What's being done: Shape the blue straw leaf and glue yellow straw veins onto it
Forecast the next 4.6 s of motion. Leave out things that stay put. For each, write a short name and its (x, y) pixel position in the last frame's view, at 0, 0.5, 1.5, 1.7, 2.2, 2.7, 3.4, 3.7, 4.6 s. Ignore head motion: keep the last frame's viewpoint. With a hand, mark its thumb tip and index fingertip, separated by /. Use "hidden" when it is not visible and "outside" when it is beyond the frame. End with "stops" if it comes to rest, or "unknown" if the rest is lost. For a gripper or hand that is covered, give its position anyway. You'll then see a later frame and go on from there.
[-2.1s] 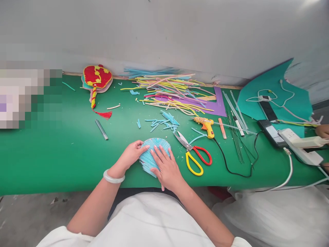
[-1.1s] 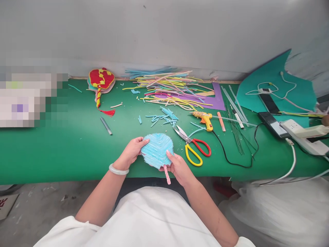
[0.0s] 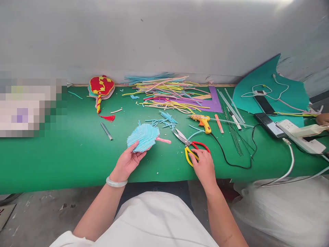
blue pipe-cleaner leaf: (143, 137) (139, 134) (144, 139) (146, 143) (143, 142) (139, 142) (145, 155) (146, 157) (146, 160)
yellow fan with pink rim and handle: (152, 141) (151, 136) (126, 150) stops
red and yellow scissors: (189, 145) (189, 145) (193, 155) (185, 164) (181, 166) (177, 167) (176, 173) (180, 174) (179, 176)
left hand: (139, 143)/(141, 139) (137, 141)/(138, 135) (147, 153)/(148, 153) (152, 132)/(154, 128) (150, 130)/(150, 130) (144, 132)/(142, 132) (148, 143)/(150, 141) (149, 143)/(149, 143) (152, 147)/(153, 145)
right hand: (191, 153)/(191, 150) (193, 154)/(194, 149) (187, 157)/(189, 153) (177, 163)/(177, 162) (173, 168)/(172, 160) (171, 168)/(169, 161) (169, 175)/(166, 164) (173, 179)/(168, 167) (172, 179)/(168, 171)

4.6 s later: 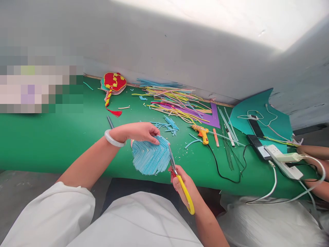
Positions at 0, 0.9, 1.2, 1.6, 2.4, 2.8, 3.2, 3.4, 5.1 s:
blue pipe-cleaner leaf: (151, 156) (152, 156) (152, 156) (152, 156) (152, 155) (152, 157) (152, 157) (152, 157) (140, 144)
red and yellow scissors: (178, 176) (179, 174) (178, 174) (178, 174) (177, 172) (177, 171) (176, 171) (176, 171) (201, 160)
left hand: (159, 145)/(158, 144) (159, 144)/(159, 143) (159, 144)/(159, 143) (159, 144)/(159, 143) (160, 145)/(160, 144) (161, 148)/(159, 147) (160, 148)/(159, 147) (161, 147)/(158, 147) (147, 135)/(146, 135)
right hand: (173, 177)/(167, 171) (172, 171)/(169, 173) (171, 171)/(170, 174) (170, 171)/(170, 174) (170, 170)/(168, 170) (171, 170)/(167, 168) (170, 170)/(167, 169) (169, 169)/(167, 169) (196, 160)/(202, 158)

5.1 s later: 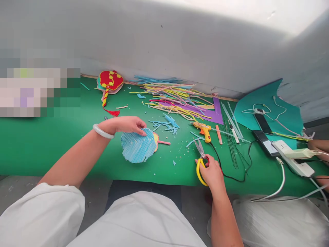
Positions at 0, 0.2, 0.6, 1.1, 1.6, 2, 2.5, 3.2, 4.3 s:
blue pipe-cleaner leaf: (138, 145) (134, 143) (143, 141) (143, 142) (144, 139) (140, 142) (139, 146) stops
yellow fan with pink rim and handle: (155, 142) (155, 142) (155, 142) (155, 142) (155, 142) (150, 148) (147, 156) (148, 157) (147, 159)
left hand: (145, 136)/(144, 136) (142, 133)/(140, 134) (153, 137)/(153, 136) (153, 136)/(154, 134) (133, 136)/(132, 131) (126, 144)/(126, 137) (127, 143)/(127, 138) stops

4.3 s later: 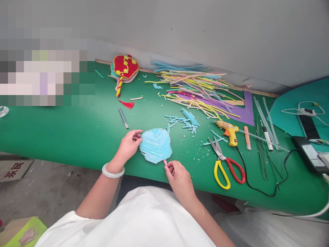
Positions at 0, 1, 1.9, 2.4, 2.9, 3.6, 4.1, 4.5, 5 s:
blue pipe-cleaner leaf: (155, 145) (157, 146) (133, 131) (162, 147) (175, 144) stops
yellow fan with pink rim and handle: (163, 159) (164, 160) (171, 135) (193, 115) (181, 118) (148, 126) (154, 129) (155, 131) (113, 124)
pile of blue pipe-cleaner offcuts: (187, 121) (187, 121) (187, 121) (202, 114) stops
left hand: (142, 139)/(143, 132) (150, 139)/(149, 136) (124, 126)/(126, 122) (158, 138)/(159, 136) (167, 136)/(166, 132) (155, 142)/(159, 142) (157, 145)/(162, 143) (158, 147)/(162, 149) (120, 136)/(124, 134)
right hand: (167, 167)/(167, 169) (168, 165)/(167, 168) (187, 144)/(187, 150) (207, 127)/(202, 135) (197, 138)/(190, 141) (166, 148)/(171, 133) (163, 146)/(166, 134) (164, 146)/(166, 134) (204, 147)/(209, 133)

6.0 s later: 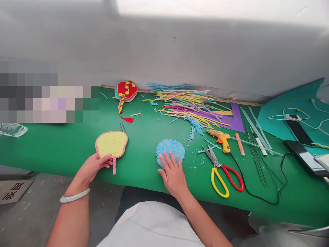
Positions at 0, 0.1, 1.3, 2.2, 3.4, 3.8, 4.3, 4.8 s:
left hand: (114, 154)/(113, 157) (110, 153)/(103, 154) (159, 174)/(162, 157) (155, 160)/(159, 153) (160, 170)/(166, 159) (170, 187)/(172, 170) (156, 166)/(153, 152) (157, 164)/(152, 149)
right hand: (160, 169)/(159, 156) (163, 166)/(162, 154) (164, 166)/(160, 156) (164, 166)/(161, 155) (192, 175)/(191, 162) (171, 181)/(172, 166) (196, 171)/(205, 160) (188, 169)/(197, 155)

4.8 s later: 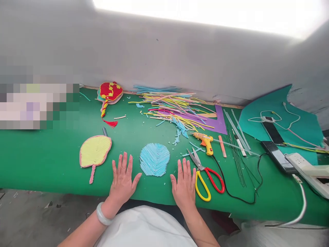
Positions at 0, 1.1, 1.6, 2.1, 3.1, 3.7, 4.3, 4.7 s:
pink pipe cleaner: hidden hidden hidden hidden (178, 97) (178, 98) (176, 98) (188, 83)
left hand: (140, 172)/(133, 157) (129, 174)/(131, 177) (129, 172)/(127, 163) (130, 170)/(129, 159) (132, 167)/(130, 155) stops
right hand: (171, 175)/(179, 161) (174, 174)/(184, 163) (175, 174)/(183, 161) (180, 139)/(178, 137) (174, 104)/(175, 103) (173, 104)/(174, 105) (171, 103)/(171, 105) (189, 78)/(190, 79)

